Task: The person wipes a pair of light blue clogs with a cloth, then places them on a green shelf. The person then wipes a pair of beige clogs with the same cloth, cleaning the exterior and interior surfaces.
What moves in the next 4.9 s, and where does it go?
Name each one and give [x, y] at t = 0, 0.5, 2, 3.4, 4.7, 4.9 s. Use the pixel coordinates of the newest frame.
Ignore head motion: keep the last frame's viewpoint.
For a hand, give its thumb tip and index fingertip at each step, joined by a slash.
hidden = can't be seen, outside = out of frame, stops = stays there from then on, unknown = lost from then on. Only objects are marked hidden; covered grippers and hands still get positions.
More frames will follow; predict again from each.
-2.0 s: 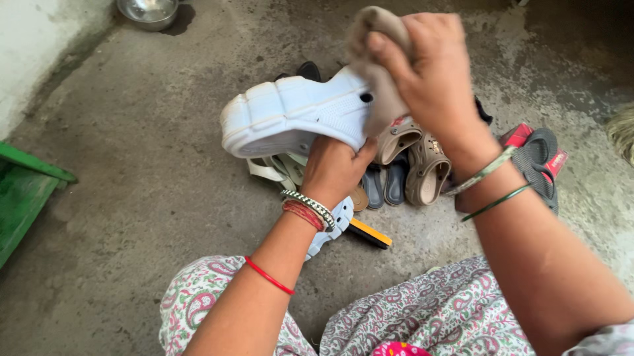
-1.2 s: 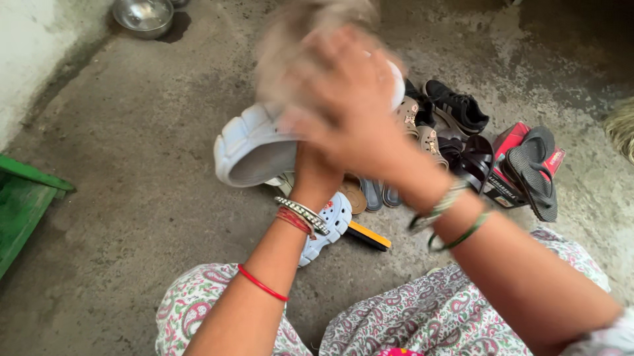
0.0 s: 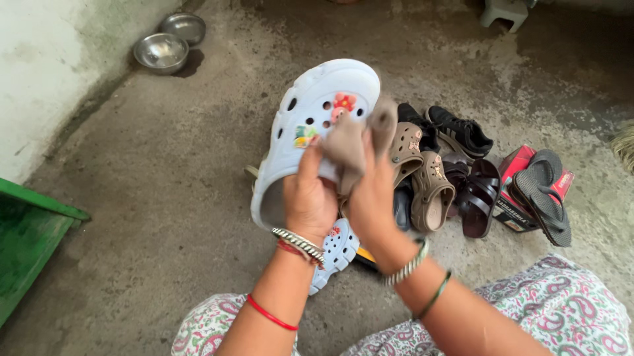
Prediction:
light blue clog with several charms: [312, 133] [321, 131] [365, 194] [283, 202] [338, 182] [338, 182]
light blue clog with one red charm: [335, 252] [335, 252] [335, 252] [332, 238] [421, 124] [410, 113]
brown cloth: [357, 140] [365, 163] [400, 116] hidden [446, 176] [442, 164]
left hand: [315, 144]/[324, 126] [336, 142]/[352, 144] [334, 148]/[345, 165] [294, 190]/[285, 184] [388, 178]/[350, 152] [376, 173]/[327, 137]
right hand: [365, 146]/[355, 130] [347, 168]/[366, 125] [443, 94]/[403, 97] [347, 239]/[341, 232] [458, 190]/[453, 166] [462, 181]/[466, 155]

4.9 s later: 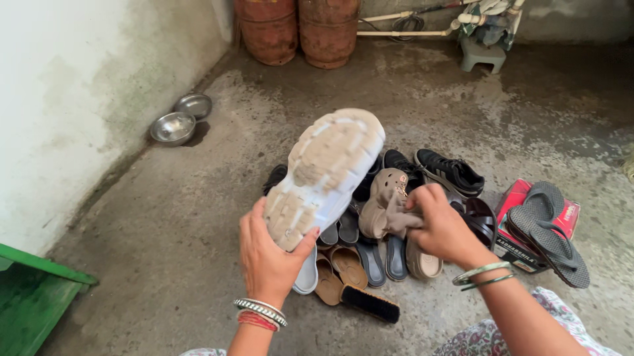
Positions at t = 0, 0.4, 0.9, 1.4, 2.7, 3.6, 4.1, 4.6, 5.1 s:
light blue clog with one red charm: [325, 178] [323, 191] [343, 186] [328, 174] [324, 195] [324, 199] [301, 200] [304, 206] [325, 216]
brown cloth: [388, 216] [419, 187] [374, 204] [357, 192] hidden hidden [328, 189] [379, 182] [396, 164]
left hand: [313, 231]/[265, 203] [294, 221]/[320, 218] [319, 229]/[342, 222] [308, 219]/[331, 207] [316, 219]/[339, 217] [316, 215]/[337, 216] [295, 205]/[317, 205] [291, 194]/[316, 199] [334, 208]/[318, 199]
right hand: [411, 231]/[408, 206] [450, 184]/[435, 172] [350, 229]/[350, 217] [337, 226]/[335, 202] [348, 213]/[344, 190] [342, 203]/[338, 181] [329, 212]/[320, 197] [394, 164]/[394, 154] [383, 180]/[396, 160]

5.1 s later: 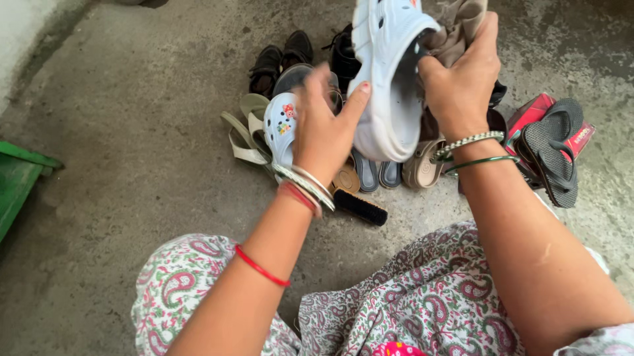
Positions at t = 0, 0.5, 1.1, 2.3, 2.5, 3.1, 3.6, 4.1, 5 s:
light blue clog with one red charm: [391, 69] [384, 39] [283, 51] [296, 66] [281, 80] [287, 92] [311, 88] [323, 35] [351, 58]
brown cloth: [456, 30] [373, 69] [415, 58] [365, 51] [335, 57] [334, 57] [388, 11] [357, 53] [404, 17]
left hand: [370, 80]/[343, 70] [287, 68]/[354, 72] [318, 56]/[312, 38] [368, 121]/[347, 133] [373, 125]/[359, 128] [377, 123]/[359, 137] [350, 88]/[362, 81] [293, 64]/[347, 49] [367, 93]/[391, 99]
right hand: [430, 53]/[459, 23] [366, 81]/[375, 66] [404, 82]/[426, 29] [401, 75]/[382, 49] [354, 108]/[345, 66] [365, 100]/[352, 76] [393, 74]/[373, 46] [353, 101]/[348, 64] [390, 57]/[385, 28]

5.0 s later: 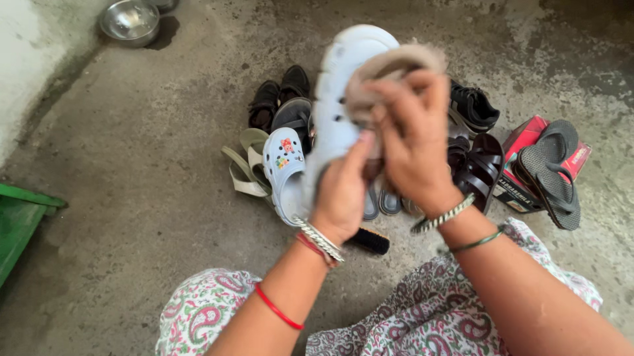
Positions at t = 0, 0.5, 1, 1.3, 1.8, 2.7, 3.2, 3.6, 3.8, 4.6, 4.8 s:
light blue clog with one red charm: [342, 109] [298, 95] [314, 142] [318, 140] [317, 146] [316, 151] [316, 154] [333, 149] [320, 158] [312, 116] [262, 110]
brown cloth: [386, 79] [363, 131] [386, 88] [401, 113] [394, 113] [379, 96] [378, 94] [416, 111] [386, 94] [351, 135] [325, 191]
left hand: [358, 141]/[381, 144] [274, 98]/[292, 76] [370, 159]/[363, 164] [378, 169]/[374, 152] [377, 175]/[376, 150] [381, 176]/[376, 169] [385, 177]/[382, 162] [387, 179]/[384, 174] [384, 180]/[383, 171] [290, 123]/[310, 99] [225, 105]/[255, 74]
right hand: [376, 112]/[370, 89] [378, 154]/[364, 133] [377, 99]/[373, 84] [408, 84]/[398, 81] [406, 83]/[396, 77] [386, 100]/[382, 86] [384, 106]/[382, 88] [431, 74]/[412, 68] [386, 101]/[383, 88] [346, 155]/[353, 107] [332, 204]/[310, 174]

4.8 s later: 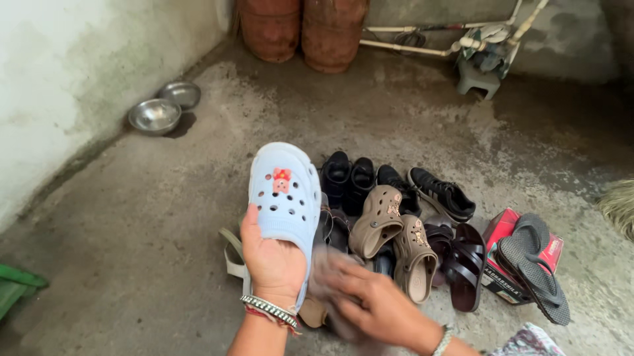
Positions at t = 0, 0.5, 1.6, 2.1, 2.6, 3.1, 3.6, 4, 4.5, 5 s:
light blue clog with one red charm: [283, 210] [292, 231] [270, 254] [300, 236] [288, 194] [288, 179] [302, 172] [276, 188] [289, 187] [271, 175]
brown cloth: [335, 282] [332, 199] [321, 184] [354, 181] [357, 237] [319, 211] [337, 169] [320, 284] [326, 212] [332, 217]
left hand: [255, 207]/[279, 181] [279, 216]/[328, 197] [366, 250]/[354, 214] [350, 248]/[353, 246] [271, 198]/[291, 168] [253, 188]/[283, 165] [290, 192]/[319, 174] [241, 197]/[266, 170] [258, 198]/[280, 175] [291, 187]/[309, 176]
right hand: [342, 294]/[322, 265] [323, 235]/[317, 204] [299, 237]/[294, 218] [357, 182]/[372, 155] [369, 241]/[354, 216] [311, 249]/[308, 216] [324, 202]/[344, 156] [323, 282]/[321, 248] [320, 242]/[327, 205] [329, 238]/[341, 208]

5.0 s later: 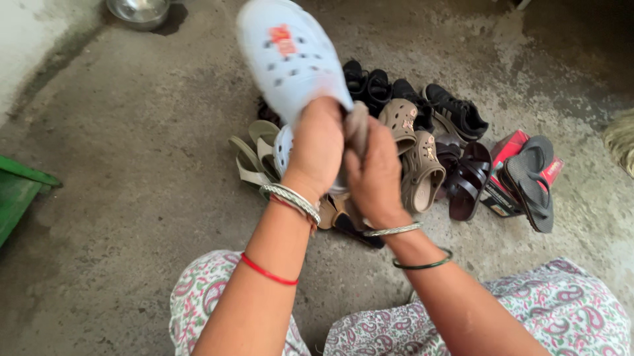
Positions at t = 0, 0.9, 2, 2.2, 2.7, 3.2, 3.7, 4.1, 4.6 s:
light blue clog with one red charm: [297, 74] [341, 61] [372, 71] [361, 74] [360, 80] [332, 84] [338, 90] [357, 90] [370, 112]
brown cloth: [357, 129] [431, 88] hidden hidden hidden [357, 78] [356, 85] [366, 175] [405, 201]
left hand: [320, 88]/[338, 79] [321, 111]/[341, 101] [337, 111]/[369, 106] [323, 109]/[359, 103] [325, 113]/[360, 105] [304, 108]/[344, 95] [307, 97]/[341, 83] [317, 102]/[337, 101] [342, 134]/[355, 142]
right hand: [352, 150]/[368, 118] [420, 105]/[449, 75] [354, 89]/[357, 52] [359, 101]/[358, 69] [348, 91]/[348, 65] [353, 129]/[350, 109] [370, 134]/[358, 109] [395, 168]/[375, 163] [387, 150]/[387, 161]

